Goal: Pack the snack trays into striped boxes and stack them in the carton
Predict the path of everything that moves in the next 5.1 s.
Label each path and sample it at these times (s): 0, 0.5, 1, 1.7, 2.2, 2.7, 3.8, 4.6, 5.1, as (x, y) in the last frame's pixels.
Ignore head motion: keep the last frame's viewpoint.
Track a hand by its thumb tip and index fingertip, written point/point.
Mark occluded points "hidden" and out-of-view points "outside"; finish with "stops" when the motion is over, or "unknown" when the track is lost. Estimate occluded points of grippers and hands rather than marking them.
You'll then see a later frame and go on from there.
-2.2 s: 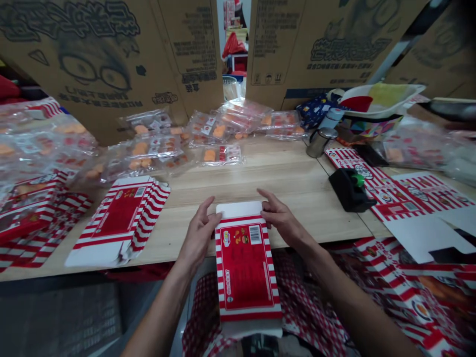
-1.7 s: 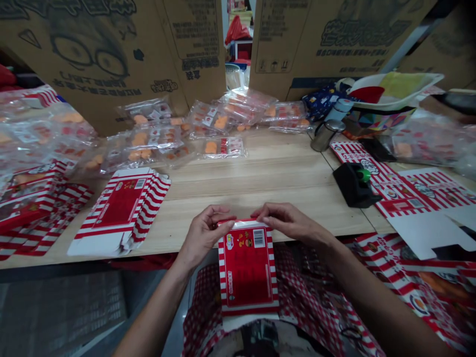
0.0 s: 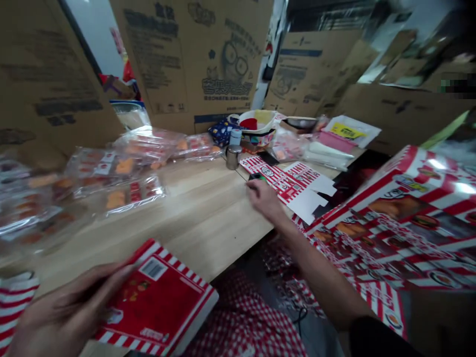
red and white striped snack box: hidden (172, 247) (172, 244) (148, 263) (138, 258) (103, 288) (138, 327) outside outside
clear wrapped snack tray: (134, 194) (134, 194) (134, 194) (134, 194) (134, 194) (134, 194) (204, 187) (216, 248) (202, 254)
right hand: (249, 197)/(243, 189) (267, 188)/(267, 191) (269, 202)/(273, 205) (147, 256)/(163, 212) (139, 260)/(159, 203) (161, 211)/(150, 200) (209, 177)/(200, 179) (174, 248)/(190, 241) (181, 252)/(145, 285)

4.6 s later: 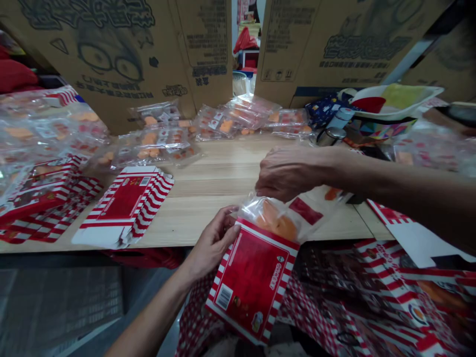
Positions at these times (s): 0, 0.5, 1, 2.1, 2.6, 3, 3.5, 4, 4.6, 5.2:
red and white striped snack box: (253, 280) (247, 275) (249, 277) (232, 274) (223, 252) (226, 189) (226, 191) (231, 189) stops
clear wrapped snack tray: (297, 211) (284, 208) (286, 211) (230, 218) (224, 207) (226, 178) (227, 186) (233, 181) (231, 177) hidden
left hand: (240, 223)/(240, 209) (241, 228)/(242, 211) (242, 238)/(234, 213) (209, 216)/(221, 211) (214, 213)/(212, 197) (206, 169)/(208, 178) (208, 184)/(209, 183) (209, 180)/(192, 179) (208, 176)/(201, 167) (211, 176)/(215, 162)
right hand: (266, 192)/(278, 193) (271, 197)/(240, 205) (264, 204)/(249, 225) (246, 220)/(230, 215) (245, 208)/(238, 203) (253, 167)/(240, 156) (250, 193)/(245, 189) (257, 194)/(251, 174) (259, 185)/(262, 166) (259, 174)/(248, 170)

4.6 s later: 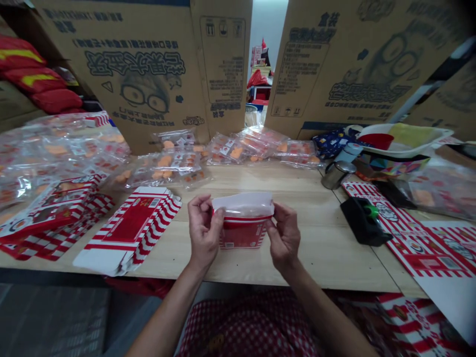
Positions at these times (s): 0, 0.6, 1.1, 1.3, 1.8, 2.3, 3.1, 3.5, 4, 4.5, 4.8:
red and white striped snack box: (242, 224) (242, 224) (240, 226) (242, 228) (245, 231) (249, 222) (247, 239) (243, 240) (248, 240) (247, 239) (249, 247)
left hand: (220, 210)/(214, 199) (223, 210)/(228, 194) (224, 224)/(232, 218) (236, 225)/(235, 206) (239, 238)/(241, 209) (240, 216)/(238, 204) (234, 210)/(234, 204) (229, 219)/(236, 215) (228, 220)/(234, 218) (228, 222)/(234, 216) (228, 231)/(235, 227)
right hand: (270, 221)/(274, 202) (271, 211)/(260, 206) (268, 226)/(246, 214) (261, 219)/(245, 212) (247, 221)/(252, 223) (267, 214)/(251, 204) (262, 209)/(252, 208) (266, 217)/(263, 220) (278, 224)/(277, 223) (276, 224)/(273, 222) (282, 239)/(278, 245)

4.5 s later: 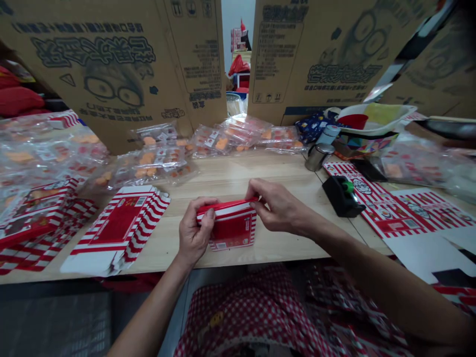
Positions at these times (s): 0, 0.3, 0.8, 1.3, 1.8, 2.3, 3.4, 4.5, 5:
red and white striped snack box: (231, 224) (231, 231) (236, 233) (239, 233) (236, 233) (239, 231) (232, 230) (269, 197) (273, 198)
left hand: (211, 211)/(216, 204) (211, 219)/(218, 215) (232, 225)/(244, 214) (231, 228)/(240, 216) (232, 226)/(241, 218) (242, 224)/(247, 216) unknown
right hand: (257, 208)/(253, 205) (261, 220)/(257, 226) (262, 221)/(253, 219) (265, 225)/(259, 219) (261, 219)/(260, 226) (267, 223)/(259, 216) (248, 228)/(242, 217) (367, 202)/(364, 199) (358, 197)/(359, 196)

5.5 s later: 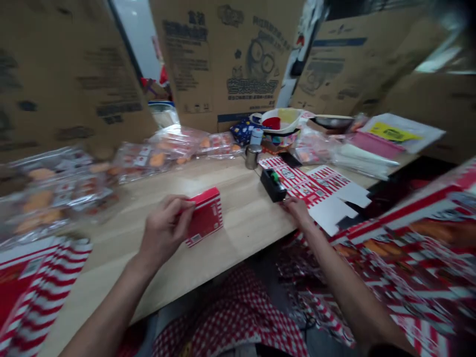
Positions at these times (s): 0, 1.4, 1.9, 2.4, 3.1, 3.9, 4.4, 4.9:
red and white striped snack box: (202, 217) (161, 217) outside outside stops
red and white striped snack box: (11, 293) (11, 293) (11, 293) outside (143, 262) (186, 235) (179, 222) (180, 289)
left hand: (193, 211)/(196, 211) (151, 225)/(155, 206) outside outside (127, 277)/(110, 249) (162, 241)/(177, 240) (163, 238)/(171, 241) (154, 250)/(147, 240)

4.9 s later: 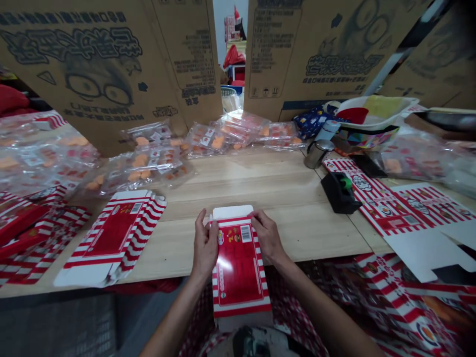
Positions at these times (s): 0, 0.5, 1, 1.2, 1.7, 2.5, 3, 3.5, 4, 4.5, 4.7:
red and white striped snack box: (239, 265) (238, 276) (238, 279) (239, 280) (237, 289) (233, 294) (233, 230) (226, 221) (225, 218) (215, 235) (210, 237)
left hand: (216, 221)/(208, 211) (222, 226)/(224, 217) (229, 231)/(228, 218) (222, 232)/(229, 224) (229, 245)/(231, 237) (228, 264)/(227, 260) (233, 262)/(239, 265) (243, 253)/(241, 236) (243, 249)/(242, 239) (230, 278)/(232, 257) (206, 264)/(214, 251)
right hand: (251, 219)/(248, 222) (251, 227)/(252, 221) (247, 228)/(240, 228) (250, 230)/(240, 231) (251, 245)/(243, 245) (259, 255)/(242, 251) (270, 252)/(252, 242) (257, 246)/(244, 235) unknown

